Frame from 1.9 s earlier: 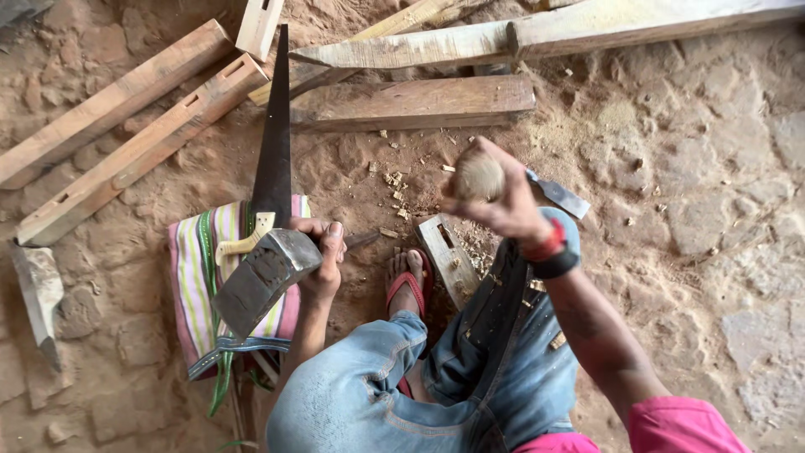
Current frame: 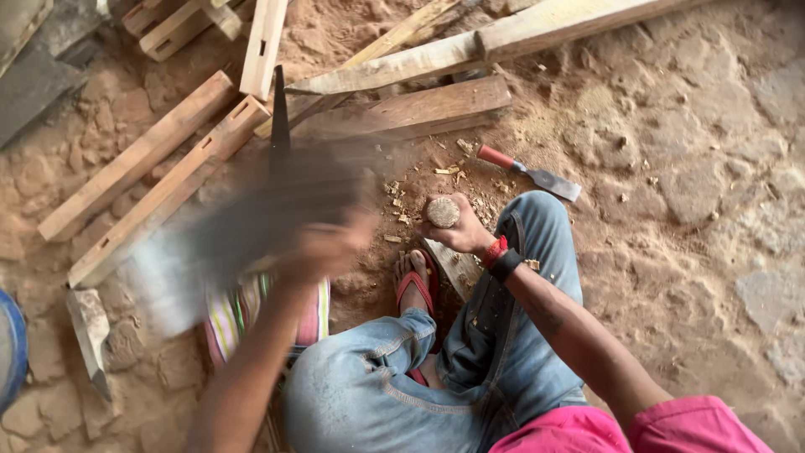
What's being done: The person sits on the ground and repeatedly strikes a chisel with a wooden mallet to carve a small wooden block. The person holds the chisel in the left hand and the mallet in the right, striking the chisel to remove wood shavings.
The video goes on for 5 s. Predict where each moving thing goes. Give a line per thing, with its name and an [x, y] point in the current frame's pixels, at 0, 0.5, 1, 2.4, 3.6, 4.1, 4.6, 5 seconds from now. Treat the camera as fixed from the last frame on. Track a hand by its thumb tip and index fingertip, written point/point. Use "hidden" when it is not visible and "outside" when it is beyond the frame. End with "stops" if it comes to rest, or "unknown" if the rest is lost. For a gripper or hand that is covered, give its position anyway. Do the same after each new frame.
steel adze hammer with dark handle: [239, 233] [110, 303] [400, 202] [314, 268] [329, 261] [317, 298] [325, 308] [320, 299]
long chisel with pale wooden handle: [441, 214] [443, 214] [444, 223] [422, 191] [489, 260] [415, 187] [435, 178] [461, 185]
left hand: [348, 192]/[354, 167] [210, 277]/[226, 277] [402, 243]/[395, 233] [368, 222]/[360, 240] [386, 226]/[381, 237] [370, 237]/[355, 242] [387, 243]/[367, 247] [381, 242]/[361, 244]
right hand: [425, 234]/[427, 227] [422, 229]/[426, 210] [424, 233]/[424, 211] [372, 165]/[376, 156] [492, 263]/[493, 267] [370, 148]/[377, 145] [410, 157]/[414, 153] [440, 164]/[453, 160]

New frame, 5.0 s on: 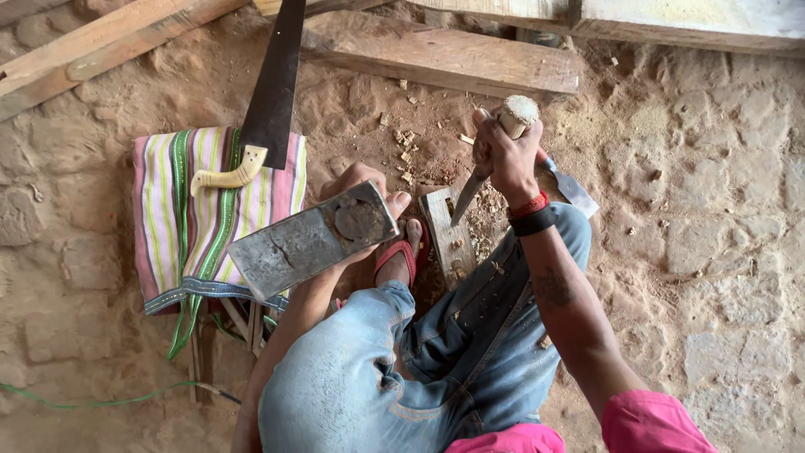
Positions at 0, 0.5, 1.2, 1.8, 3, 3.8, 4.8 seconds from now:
steel adze hammer with dark handle: [314, 240] [311, 238] [177, 99] hidden [410, 145] [289, 212] [272, 223]
long chisel with pale wooden handle: [496, 151] [470, 166] [466, 184] [463, 195] [456, 184] [470, 175] [476, 167]
left hand: [405, 194]/[380, 189] [400, 197]/[377, 191] [410, 166]/[414, 140] [204, 297]/[238, 264] [427, 187]/[429, 167] [384, 180]/[362, 186] [363, 184]/[339, 191]
right hand: [483, 119]/[496, 119] [439, 159]/[447, 166] [438, 188]/[451, 194] [431, 196]/[442, 198] [424, 195]/[430, 182] [436, 152]/[441, 151] [471, 143]/[468, 122]

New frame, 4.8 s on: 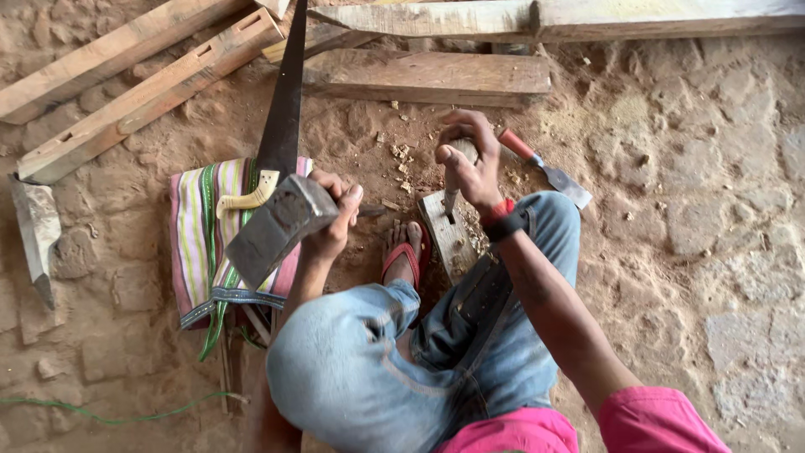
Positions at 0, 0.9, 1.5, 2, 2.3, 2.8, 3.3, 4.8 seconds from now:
steel adze hammer with dark handle: [280, 229] [283, 239] [279, 231] [278, 235] [276, 235] [281, 231] [192, 156] hidden
long chisel with pale wooden handle: [457, 166] [428, 153] [458, 135] [466, 153] [444, 159] [467, 155] [464, 172] [453, 184]
left hand: [357, 191]/[338, 198] [366, 193]/[347, 199] [359, 191]/[341, 196] [359, 195]/[340, 198] [357, 194]/[337, 197] [362, 194]/[346, 192] [361, 162]/[339, 142] outside
right hand: [449, 145]/[446, 128] [392, 116]/[402, 101] [437, 121]/[443, 124] [445, 135]/[455, 144] [419, 152]/[428, 153] [448, 145]/[456, 139] [437, 184]/[446, 182] [428, 193]/[435, 191]

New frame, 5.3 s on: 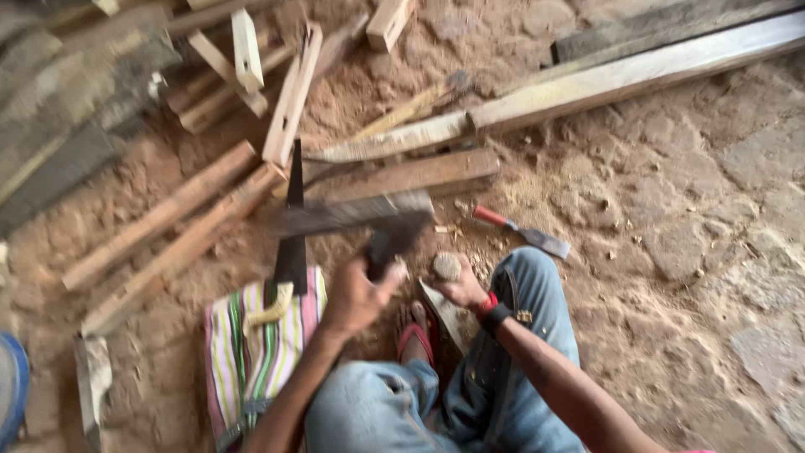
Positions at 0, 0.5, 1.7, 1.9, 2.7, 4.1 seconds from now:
steel adze hammer with dark handle: [371, 220] [381, 241] [321, 282] [306, 295] [321, 302] [349, 304]
long chisel with pale wooden handle: [447, 268] [448, 271] [437, 255] [427, 242] [465, 263] [459, 244]
left hand: [398, 270]/[387, 255] [410, 270]/[407, 261] [386, 264]/[383, 269] [371, 265]/[359, 278] [386, 273]/[373, 282] [407, 282]/[398, 285]
right hand: [424, 283]/[429, 277] [428, 287]/[436, 273] [419, 253]/[418, 230] [385, 210]/[388, 203] [449, 263]/[454, 257] [441, 242]/[444, 241]

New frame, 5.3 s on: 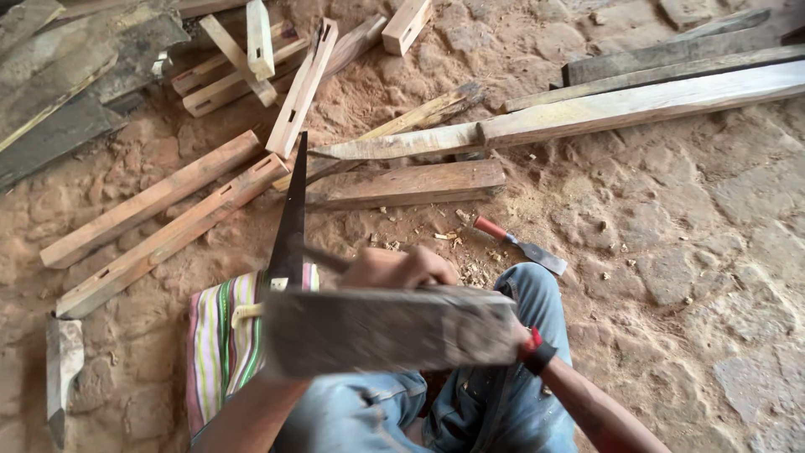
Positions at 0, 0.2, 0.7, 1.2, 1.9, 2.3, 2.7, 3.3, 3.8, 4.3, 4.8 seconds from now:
steel adze hammer with dark handle: [390, 330] [441, 309] [405, 346] [408, 316] [441, 277] [448, 265] [446, 268] [444, 262] [340, 229] [321, 263] [305, 287]
long chisel with pale wooden handle: hidden hidden [465, 314] hidden hidden hidden hidden hidden [454, 306] [424, 249] [428, 245]
left hand: [439, 311]/[431, 296] [441, 313]/[437, 300] [415, 323]/[418, 319] [408, 314]/[418, 303] [433, 282]/[415, 279] [430, 278]/[432, 274] [433, 276]/[433, 268] [432, 259]/[412, 265] [404, 228]/[404, 233] [380, 249]/[380, 256] [368, 258]/[371, 269]
right hand: [469, 339]/[464, 293] [456, 346]/[448, 298] [442, 337]/[431, 295] [458, 331]/[455, 300] [446, 310]/[436, 282] [439, 300]/[432, 283] [439, 299]/[428, 285] [432, 300]/[425, 279] [468, 294]/[461, 296] [430, 229]/[429, 234] [418, 239]/[421, 237]

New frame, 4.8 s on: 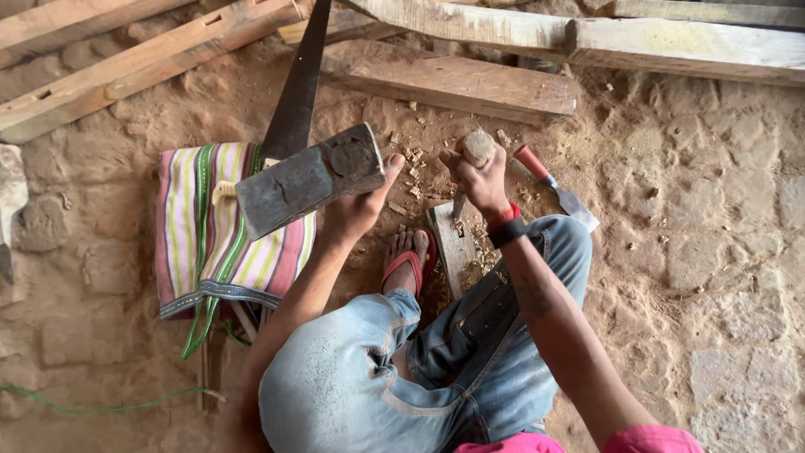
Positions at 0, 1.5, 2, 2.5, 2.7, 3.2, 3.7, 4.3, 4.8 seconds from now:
steel adze hammer with dark handle: [311, 180] [370, 168] [361, 178] [360, 148] [358, 127] [354, 123] [360, 115] [372, 120] [343, 139]
long chisel with pale wooden handle: [472, 166] [453, 141] [452, 148] [445, 172] [447, 173] [443, 171] [444, 165] [452, 185] [480, 156]
left hand: [395, 164]/[393, 177] [435, 155]/[431, 160] [436, 165]/[447, 160] [428, 151]/[429, 148] [424, 138]/[423, 142] [423, 129]/[419, 131] [423, 124]/[420, 131] [439, 132]/[434, 148] [417, 142]/[415, 132]
right hand: [449, 150]/[453, 149] [431, 106]/[434, 95] [421, 106]/[427, 95] [422, 101]/[432, 92] [417, 93]/[421, 94] [416, 130]/[422, 106] [503, 168]/[511, 137] [422, 116]/[431, 100] [470, 146]/[488, 117]

